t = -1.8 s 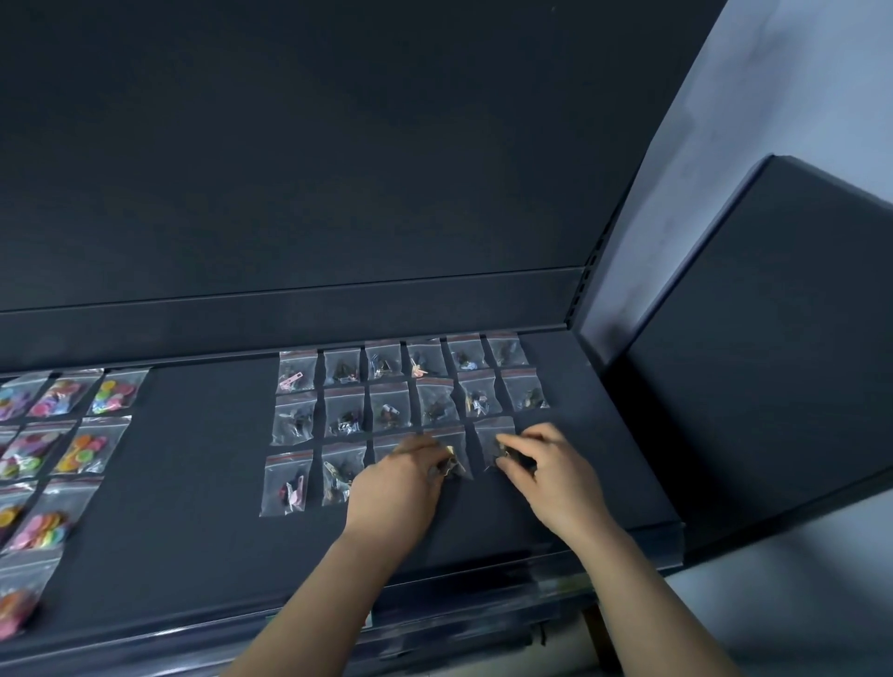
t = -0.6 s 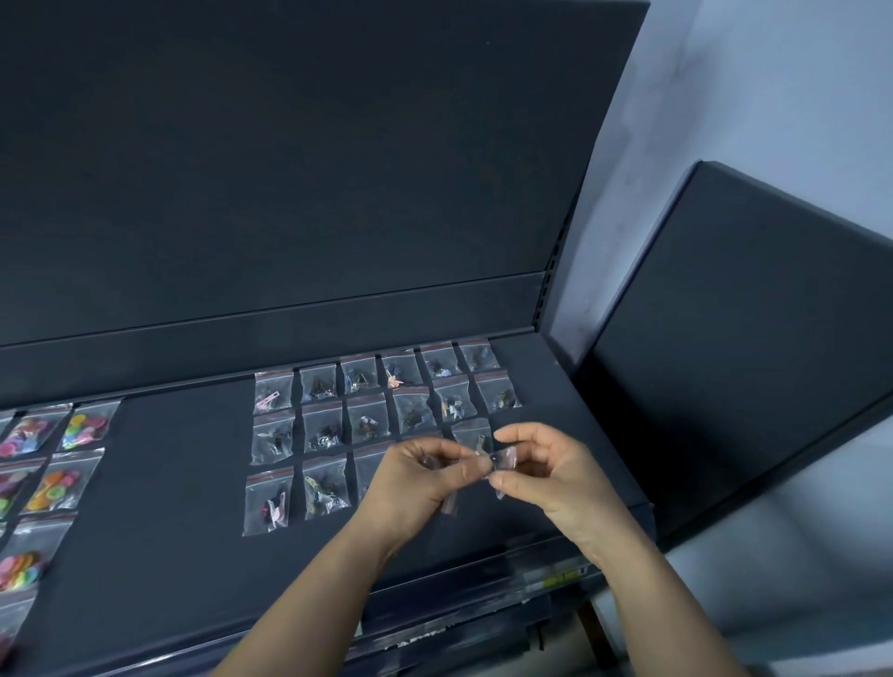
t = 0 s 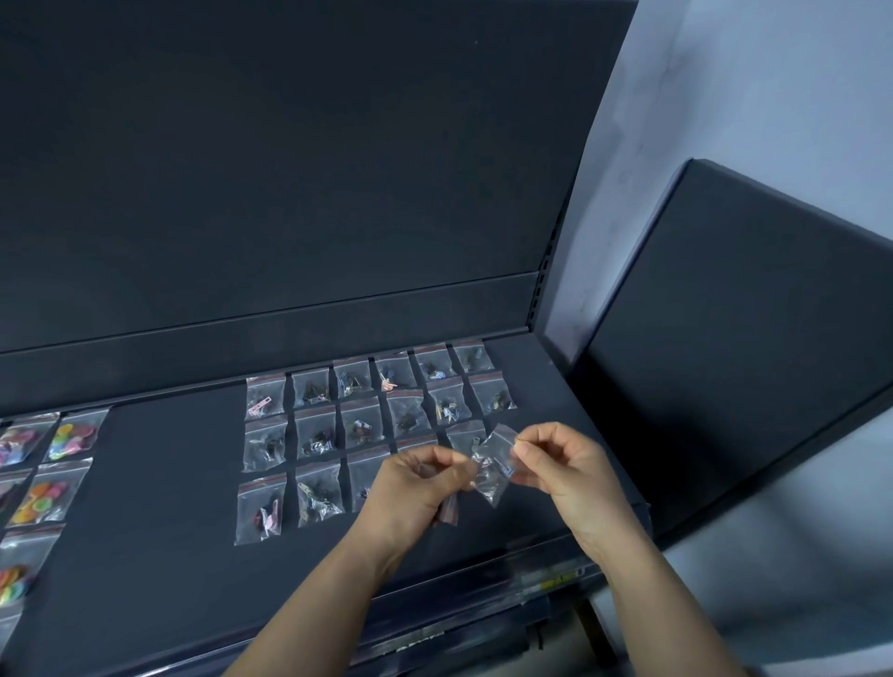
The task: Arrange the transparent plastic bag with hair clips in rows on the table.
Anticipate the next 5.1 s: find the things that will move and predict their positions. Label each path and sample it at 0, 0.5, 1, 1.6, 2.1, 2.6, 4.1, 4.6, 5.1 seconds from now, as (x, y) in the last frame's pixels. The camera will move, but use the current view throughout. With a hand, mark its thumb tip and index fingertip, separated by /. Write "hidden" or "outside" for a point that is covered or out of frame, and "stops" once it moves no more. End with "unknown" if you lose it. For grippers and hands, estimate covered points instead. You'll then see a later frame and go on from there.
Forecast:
clear bag with dark hair clips: (493, 465) (514, 439) stops
clear bag with pink hair clips: hidden hidden hidden (421, 475) (301, 540) (243, 583) (236, 606) stops
clear bag with pale hair clips: hidden hidden hidden hidden hidden hidden (248, 527) (266, 547) (327, 565)
left hand: (480, 462)/(474, 470) (476, 481)/(481, 434) (476, 484)/(484, 441) (414, 464)/(423, 460) (313, 543)/(315, 518) (233, 574)/(232, 570) (213, 536)/(203, 542) (256, 566)/(266, 554) (255, 595)/(257, 553)
right hand: (516, 449)/(512, 450) (529, 429)/(524, 405) (520, 450)/(514, 428) (513, 441)/(503, 421) (336, 523)/(333, 526) (277, 543)/(268, 553) (274, 531)/(269, 534) (290, 542)/(288, 525) (331, 538)/(330, 517)

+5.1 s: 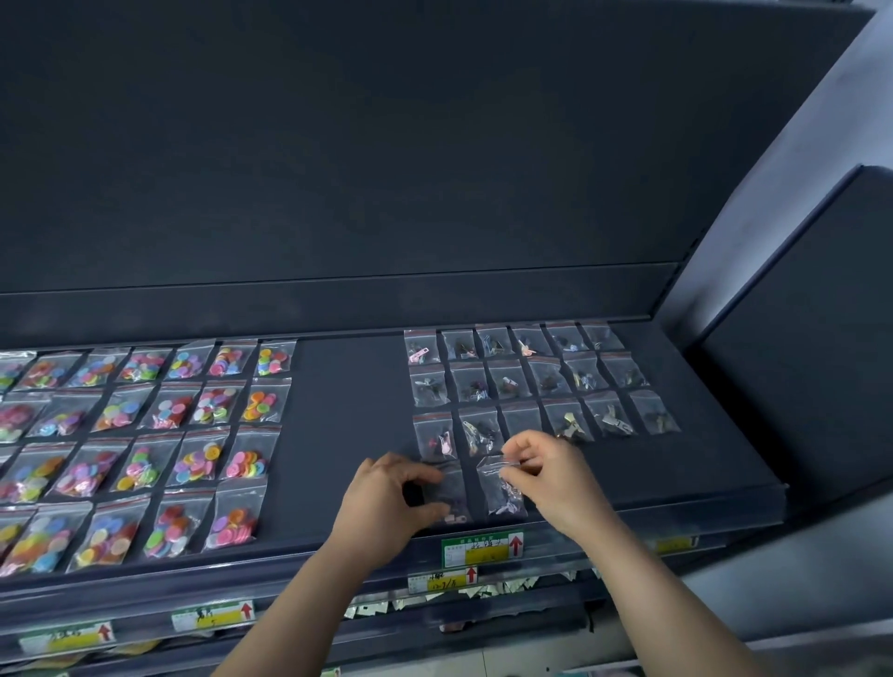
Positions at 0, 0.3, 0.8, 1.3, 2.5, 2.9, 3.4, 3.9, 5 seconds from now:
left hand: (450, 501)/(444, 469) (449, 499)/(445, 467) (438, 486)/(436, 460) (130, 565)/(128, 548) outside outside outside outside outside
right hand: (504, 467)/(502, 450) (498, 490)/(496, 471) (505, 475)/(503, 450) (353, 431)/(341, 419) outside outside outside outside outside

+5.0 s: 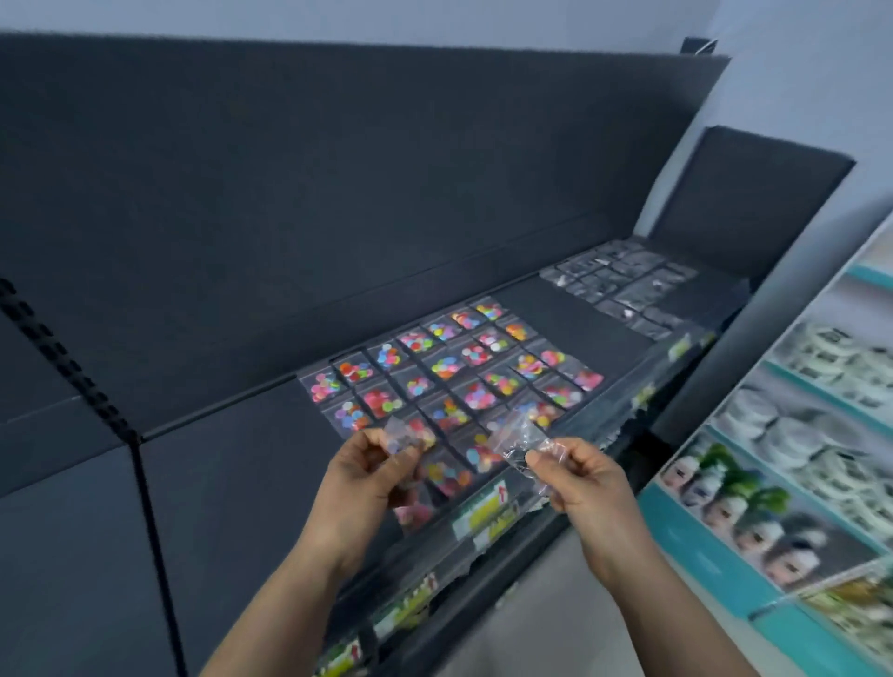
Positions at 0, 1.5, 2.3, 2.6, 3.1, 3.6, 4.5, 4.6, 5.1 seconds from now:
clear bag with black and white hair clips: (518, 441) (695, 286) (676, 312) stops
clear bag with blue hair clips: (541, 475) (725, 284) (695, 292) (695, 294) (738, 265) (728, 268) (704, 290) (700, 293) (698, 296)
clear bag with red hair clips: (402, 436) (666, 286) (657, 313) (657, 314) (696, 283) (705, 294) (667, 307) stops
left hand: (413, 452)/(406, 451) (692, 274)/(688, 286) (675, 318)/(673, 313) (673, 320)/(673, 314) (736, 274)/(711, 283) (718, 268)/(714, 276) (686, 297)/(680, 296) stops
right hand: (525, 455)/(533, 463) (708, 282)/(710, 290) (684, 304)/(687, 299) (684, 306)/(688, 302) (723, 263)/(723, 265) (729, 280)/(725, 276) (701, 288)/(694, 286) (699, 296)/(688, 292) (695, 297)/(681, 293)

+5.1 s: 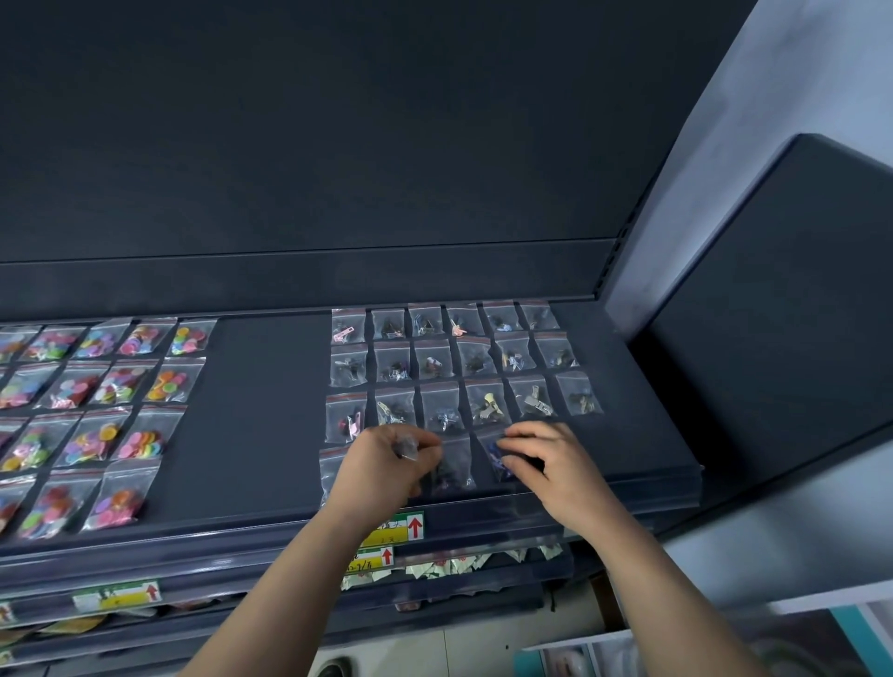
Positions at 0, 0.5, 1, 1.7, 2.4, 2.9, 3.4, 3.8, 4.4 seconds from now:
clear bag with yellow hair clips: hidden (426, 458) (500, 445) (512, 432) (538, 436) (556, 454) (545, 450) (551, 455) (551, 455)
clear bag with red hair clips: (406, 448) (433, 443) (458, 413) hidden hidden hidden hidden (472, 435) (556, 416)
left hand: (438, 446)/(441, 441) (433, 412)/(455, 413) (464, 402)/(485, 394) (527, 459)/(513, 439) (518, 421)/(514, 427) (499, 459)/(493, 437) (498, 458)/(495, 437) (478, 407)/(505, 411) (542, 408)/(534, 413)
right hand: (505, 453)/(495, 434) (509, 440)/(500, 428) (520, 437)/(515, 444) (530, 438)/(532, 419) (548, 435)/(542, 442) (569, 443)/(574, 454) (549, 454)/(543, 429) (566, 437)/(556, 420) (551, 436)/(557, 427)

